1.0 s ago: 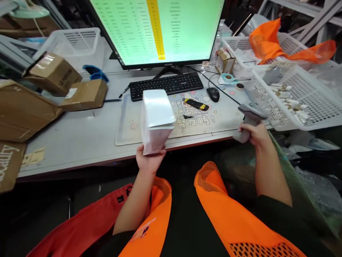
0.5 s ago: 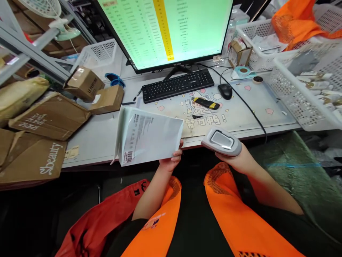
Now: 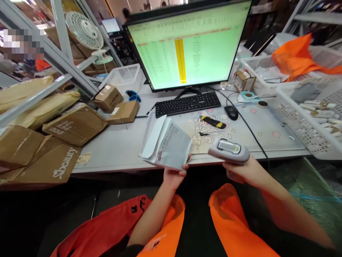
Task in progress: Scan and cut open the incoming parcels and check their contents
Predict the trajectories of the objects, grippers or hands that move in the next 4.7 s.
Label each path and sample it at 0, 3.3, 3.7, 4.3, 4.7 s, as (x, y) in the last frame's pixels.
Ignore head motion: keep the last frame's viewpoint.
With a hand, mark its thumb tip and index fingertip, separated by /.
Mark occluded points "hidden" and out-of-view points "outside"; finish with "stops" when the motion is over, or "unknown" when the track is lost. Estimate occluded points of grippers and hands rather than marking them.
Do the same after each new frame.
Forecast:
grey barcode scanner: (229, 151) (229, 143) (265, 134) (268, 131) (268, 131)
small taped cardboard box: hidden (168, 144) (153, 145) (151, 138) (155, 132)
left hand: (176, 158)/(181, 150) (160, 155)/(159, 143) (147, 158)/(136, 145) (138, 132)/(142, 134) (156, 140)/(151, 122)
right hand: (220, 161)/(218, 149) (226, 152)/(224, 143) (267, 135)/(272, 138) (198, 106)/(202, 102) (213, 123)/(217, 118)

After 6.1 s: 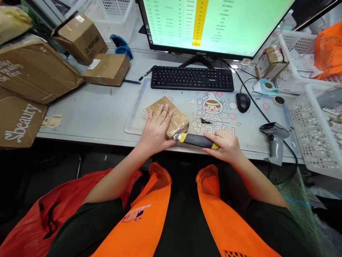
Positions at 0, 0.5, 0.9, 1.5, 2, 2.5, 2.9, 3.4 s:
small taped cardboard box: (168, 119) (165, 117) (158, 121) (154, 121) (156, 120) (182, 127) (180, 126) (184, 126)
black and yellow utility knife: (197, 141) (243, 127) (234, 134) (183, 141) (222, 124) (190, 135) (204, 132) (236, 123)
left hand: (176, 137)/(174, 110) (159, 132)/(169, 123) (151, 128)/(156, 115) (167, 138)/(155, 126) (153, 135)/(148, 118) (182, 139)/(172, 137) (182, 139)/(173, 138) (182, 123)/(185, 104)
right hand: (203, 147)/(203, 135) (244, 135)/(247, 127) (235, 145)/(234, 136) (186, 149)/(186, 135) (222, 129)/(222, 117) (194, 143)/(192, 132) (201, 140)/(203, 128) (235, 123)/(240, 119)

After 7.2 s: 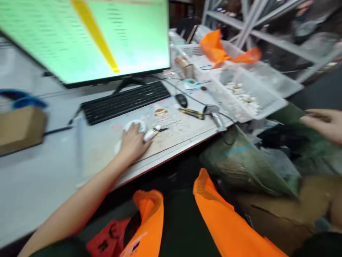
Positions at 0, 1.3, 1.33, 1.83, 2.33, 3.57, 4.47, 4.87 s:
grey barcode scanner: (213, 114) (212, 116) (207, 121) (208, 118) (209, 124) (210, 108) stops
left hand: (152, 141)/(145, 139) (147, 127)/(148, 125) (148, 126)/(149, 125) (155, 123)/(155, 122) (154, 122)/(155, 121) (99, 121)/(96, 116) (103, 125)/(104, 123) (107, 126)/(108, 124)

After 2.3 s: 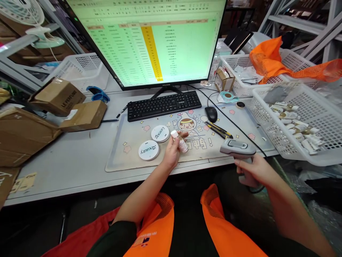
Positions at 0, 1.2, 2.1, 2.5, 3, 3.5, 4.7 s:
grey barcode scanner: (240, 151) (246, 130) stops
left hand: (180, 136)/(181, 133) (139, 121)/(138, 116) (140, 125)/(142, 122) (142, 126)/(144, 124) (145, 127)/(147, 126) (146, 128)/(148, 127) (148, 131)/(151, 129)
right hand: (234, 158)/(237, 158) (201, 108)/(201, 103) (177, 110)/(182, 103) (180, 109)/(186, 102) (180, 109)/(184, 105) (180, 109)/(185, 103) (182, 109)/(186, 106)

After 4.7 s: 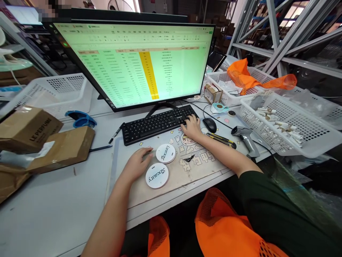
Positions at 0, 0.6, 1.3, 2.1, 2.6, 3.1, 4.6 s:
round white beauty compact: (157, 176) (157, 176) (135, 156) (160, 165) (176, 162) (172, 138) (181, 149)
left hand: (152, 154)/(153, 149) (155, 155)/(155, 150) (125, 147)/(139, 141) (142, 160)/(163, 148) (171, 142)/(184, 145) (175, 138)/(158, 133) (166, 141)/(178, 138)
right hand: (182, 124)/(184, 120) (169, 121)/(170, 115) (177, 130)/(178, 122) (150, 181)/(150, 152) (173, 174)/(166, 154) (177, 143)/(176, 135) (185, 153)/(184, 128)

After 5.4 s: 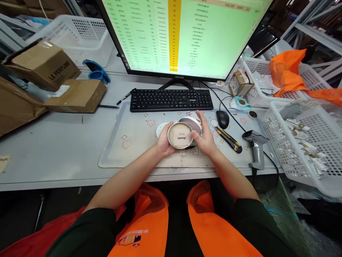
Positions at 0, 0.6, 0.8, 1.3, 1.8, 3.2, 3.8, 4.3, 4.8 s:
round white beauty compact: (180, 136) (178, 137) (185, 143) (126, 135) (122, 142) stops
round white beauty compact: (162, 131) (162, 131) (162, 131) (164, 132) (174, 150) (170, 169) (186, 156) (188, 161) (187, 179)
left hand: (174, 121)/(186, 125) (174, 125)/(181, 128) (192, 156)/(186, 135) (117, 125)/(115, 124) (160, 145)/(178, 136) (164, 146)/(182, 153) unknown
right hand: (192, 131)/(192, 114) (172, 148)/(172, 125) (190, 140)/(181, 124) (159, 143)/(162, 123) (167, 154)/(175, 134) (205, 157)/(190, 138) (199, 156)/(195, 155) (180, 193)/(186, 159) (223, 180)/(206, 149)

